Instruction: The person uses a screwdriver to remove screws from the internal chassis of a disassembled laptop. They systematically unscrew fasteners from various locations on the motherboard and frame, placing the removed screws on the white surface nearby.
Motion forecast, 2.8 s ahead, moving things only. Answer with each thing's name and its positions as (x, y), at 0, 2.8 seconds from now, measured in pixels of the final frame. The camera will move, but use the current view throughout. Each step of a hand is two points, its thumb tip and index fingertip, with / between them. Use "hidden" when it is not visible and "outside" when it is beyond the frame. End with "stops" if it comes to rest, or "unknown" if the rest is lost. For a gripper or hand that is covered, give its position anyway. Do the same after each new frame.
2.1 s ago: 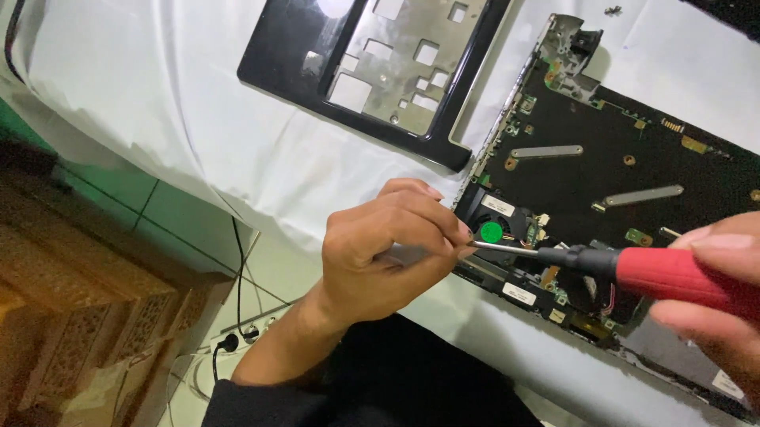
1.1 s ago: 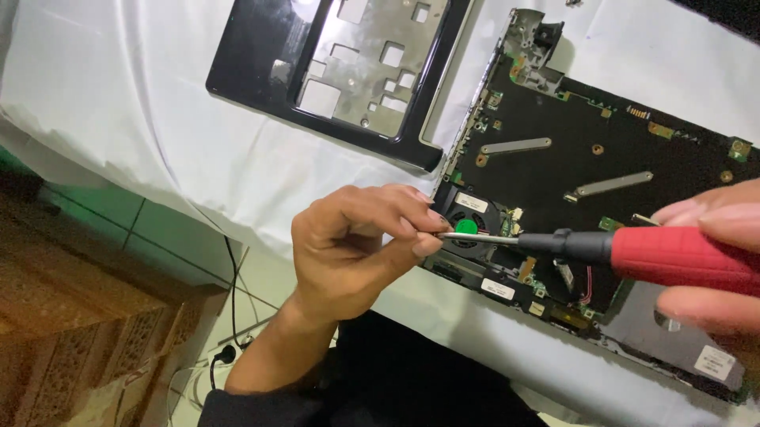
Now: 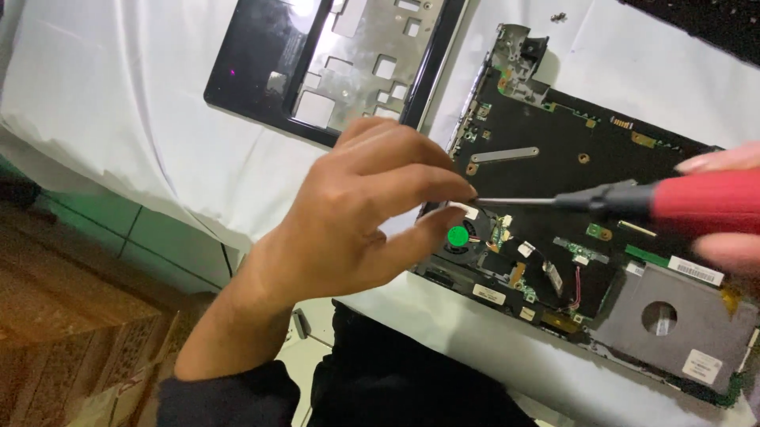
left hand: (463, 212)/(467, 197) (423, 266)/(411, 233)
right hand: (674, 262)/(661, 174) (429, 204)/(409, 200)

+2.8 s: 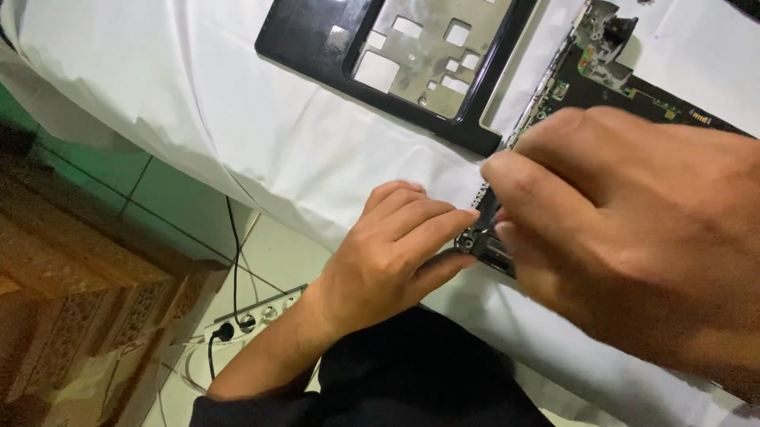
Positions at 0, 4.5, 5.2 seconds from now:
left hand: (478, 254)/(472, 218) (664, 217)/(640, 235) (611, 239)/(651, 237)

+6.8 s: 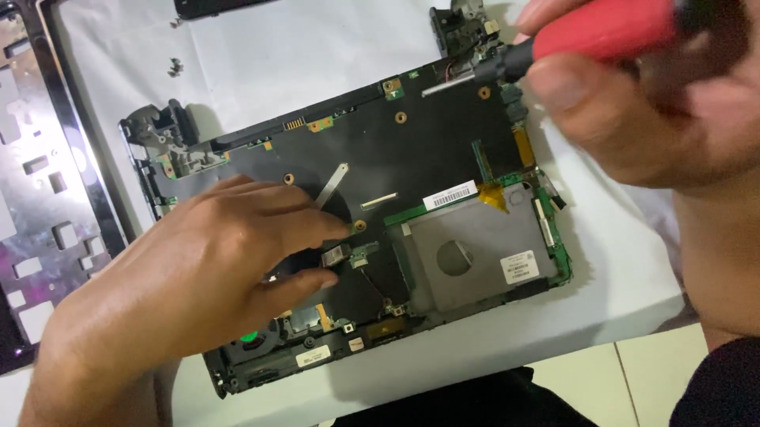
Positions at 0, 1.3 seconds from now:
red-handled screwdriver: (564, 42) (619, 51)
left hand: (323, 288)/(346, 233) (338, 289)/(352, 235)
right hand: (541, 55)/(553, 33) (653, 44)/(608, 10)

